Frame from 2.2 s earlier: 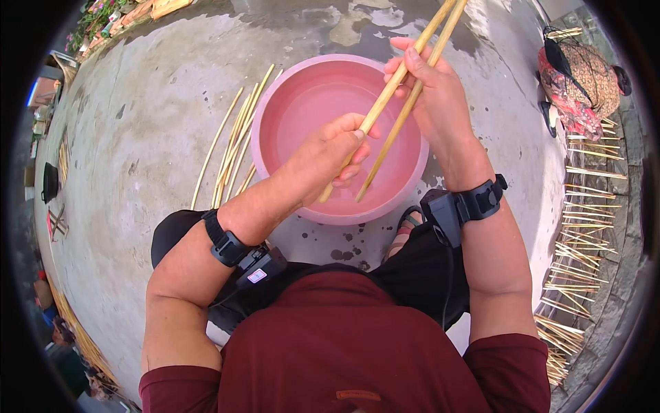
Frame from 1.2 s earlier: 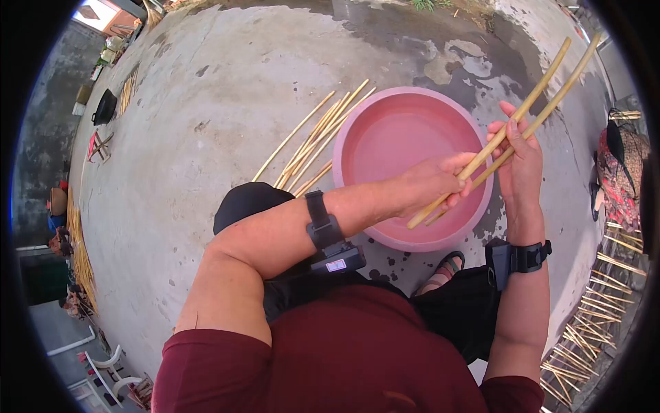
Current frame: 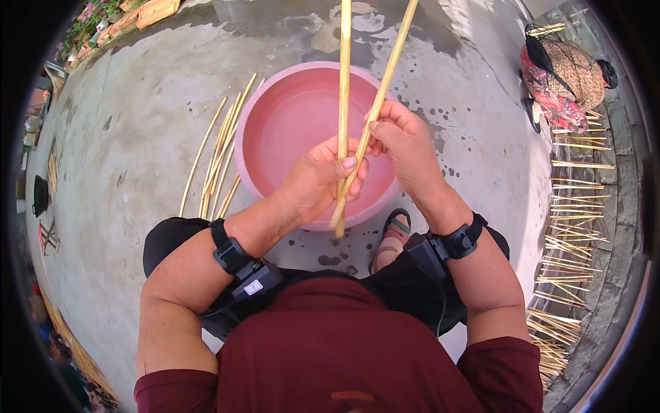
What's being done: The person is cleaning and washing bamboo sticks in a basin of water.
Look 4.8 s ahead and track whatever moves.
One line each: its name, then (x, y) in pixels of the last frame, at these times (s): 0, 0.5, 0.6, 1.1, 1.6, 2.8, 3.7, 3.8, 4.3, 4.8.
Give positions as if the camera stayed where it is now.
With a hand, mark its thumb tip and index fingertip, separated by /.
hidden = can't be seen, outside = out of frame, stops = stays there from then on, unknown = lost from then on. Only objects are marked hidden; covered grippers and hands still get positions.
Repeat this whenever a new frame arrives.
pair of bamboo sticks: (361, 108) (365, 114) (367, 116) (375, 118) (364, 121) (356, 124) (364, 113) (367, 111) (340, 114) (297, 122)
left hand: (358, 157)/(368, 150) (362, 166)/(372, 161) (364, 165)/(372, 161) (361, 159)/(369, 160) (348, 150)/(361, 155) (349, 143)/(365, 142) (351, 152)/(366, 149) (354, 154)/(369, 151) (334, 154)/(341, 154) (310, 170)/(310, 166)
right hand: (372, 129)/(365, 118) (372, 147)/(364, 127) (373, 147)/(365, 126) (385, 130)/(384, 103) (367, 148)/(365, 118) (356, 160)/(365, 104) (380, 129)/(368, 102) (387, 122)/(372, 104) (347, 123)/(335, 137) (375, 143)/(373, 142)

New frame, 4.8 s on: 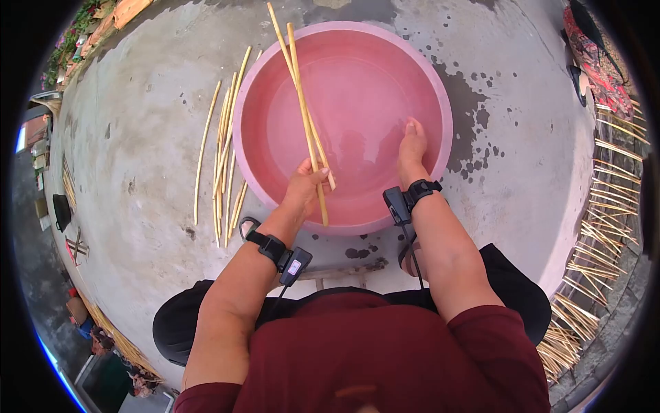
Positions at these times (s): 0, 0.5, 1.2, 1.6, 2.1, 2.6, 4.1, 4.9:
pair of bamboo sticks: (303, 108) (295, 117) (311, 113) (327, 78) (339, 96) (390, 96) (395, 105) (467, 132)
left hand: (326, 169)/(326, 163) (321, 149)/(321, 145) (332, 138)/(333, 136) (345, 120)/(346, 110) (333, 184)/(340, 147) (360, 180)/(384, 156) (354, 165)/(372, 193) (384, 237)/(427, 209)
right hand: (407, 123)/(404, 119) (399, 116)/(393, 114) (346, 107)/(337, 103) (310, 73)/(311, 66) (327, 50)/(340, 27) (377, 137)/(353, 109) (395, 79)/(355, 72) (529, 29)/(496, 12)

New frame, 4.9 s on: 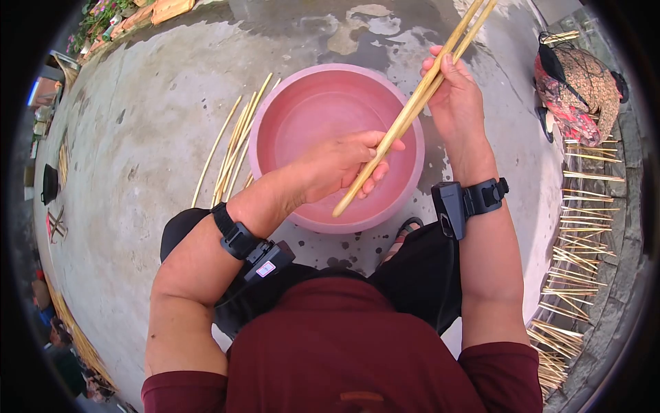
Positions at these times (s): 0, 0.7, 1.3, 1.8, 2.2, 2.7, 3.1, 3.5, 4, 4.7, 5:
pair of bamboo sticks: (417, 101) (392, 91) (366, 80) (361, 89) (359, 97) (370, 93) (373, 88) (375, 87) (382, 83) (344, 93) (328, 89)
left hand: (377, 154)/(400, 150) (381, 135)/(378, 138) (369, 122)/(372, 127) (366, 122)/(371, 127) (367, 120)/(376, 122) (374, 143)/(378, 130) (371, 142)/(375, 130) (372, 148)/(373, 135) (375, 157)/(378, 142) (353, 91)/(352, 72) (318, 58)/(329, 65)
right hand: (447, 55)/(432, 50) (394, 77)/(379, 72) (385, 96)/(371, 81) (380, 108)/(367, 87) (385, 100)/(374, 75) (398, 91)/(389, 71) (411, 80)/(395, 77) (412, 79)/(395, 85) (410, 74)/(402, 70) (347, 117)/(337, 123) (339, 121)/(330, 126)

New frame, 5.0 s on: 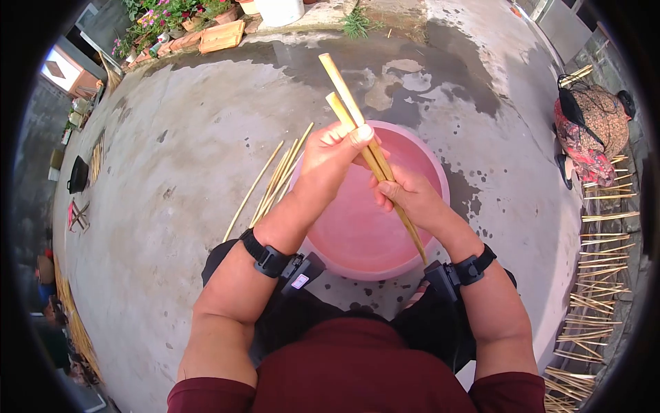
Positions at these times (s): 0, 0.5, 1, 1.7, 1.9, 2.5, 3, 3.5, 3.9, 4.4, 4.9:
pair of bamboo sticks: (373, 157) (387, 162) (362, 170) (405, 163) (406, 166) (395, 161) (391, 156) (394, 156) (388, 149) (414, 154) (419, 157)
left hand: (368, 133)/(375, 138) (373, 137)/(381, 135) (348, 113)/(353, 108) (274, 99)/(279, 95) (359, 132)/(361, 115) (361, 129)/(373, 121) (359, 137)/(358, 123) (352, 132)/(362, 120) (368, 133)/(379, 126) (403, 163)/(408, 165) (407, 172)/(413, 173)
right hand: (380, 184)/(371, 187) (396, 183)/(385, 194) (377, 198)/(381, 186) (420, 190)/(430, 186) (423, 187)/(432, 180) (419, 184)/(423, 192) (413, 185)/(418, 188) (413, 187)/(416, 183) (402, 173)/(403, 168) (405, 138)/(398, 127) (416, 146)/(411, 140)

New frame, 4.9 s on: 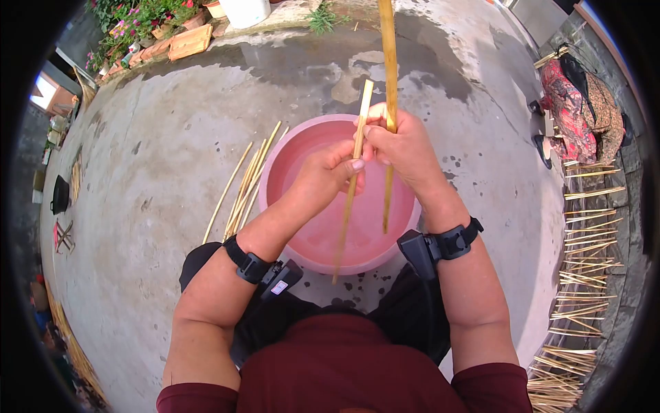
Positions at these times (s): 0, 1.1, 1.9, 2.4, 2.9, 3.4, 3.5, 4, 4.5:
pair of bamboo sticks: (373, 145) (367, 148) (375, 147) (372, 147) (375, 150) (402, 148) (403, 146) (407, 148) (396, 152)
left hand: (362, 162)/(370, 161) (356, 167)/(365, 164) (358, 180)/(368, 174) (359, 189)/(365, 188) (366, 187)/(373, 185) (364, 195)/(378, 194) (366, 196)/(380, 194) (368, 194)/(379, 193) (367, 186)/(380, 189)
right hand: (368, 133)/(363, 128) (360, 137)/(350, 128) (378, 115)/(374, 109) (366, 152)/(360, 133) (374, 150)/(365, 135) (404, 139)/(400, 120) (399, 144)/(395, 126) (407, 138)/(401, 125) (390, 153)/(383, 139)

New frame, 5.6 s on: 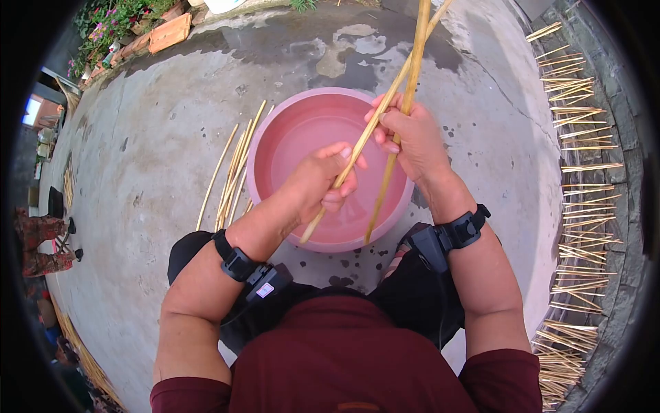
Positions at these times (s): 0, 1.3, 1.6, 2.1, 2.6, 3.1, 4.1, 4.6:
pair of bamboo sticks: (391, 114) (388, 112) (376, 119) (406, 101) (395, 109) (384, 108) (395, 111) (326, 143)
left hand: (347, 151)/(360, 165) (345, 143)/(360, 164) (346, 143)/(360, 166) (361, 138)/(364, 145) (362, 137)/(365, 147) (356, 126)/(359, 137) (361, 177)/(364, 185) (295, 165)/(299, 165)
right hand: (381, 118)/(374, 105) (380, 111)/(373, 102) (372, 121)/(366, 108) (403, 88)/(402, 72) (376, 132)/(379, 109) (365, 130)/(367, 111) (379, 108)/(373, 107) (330, 152)/(331, 151)

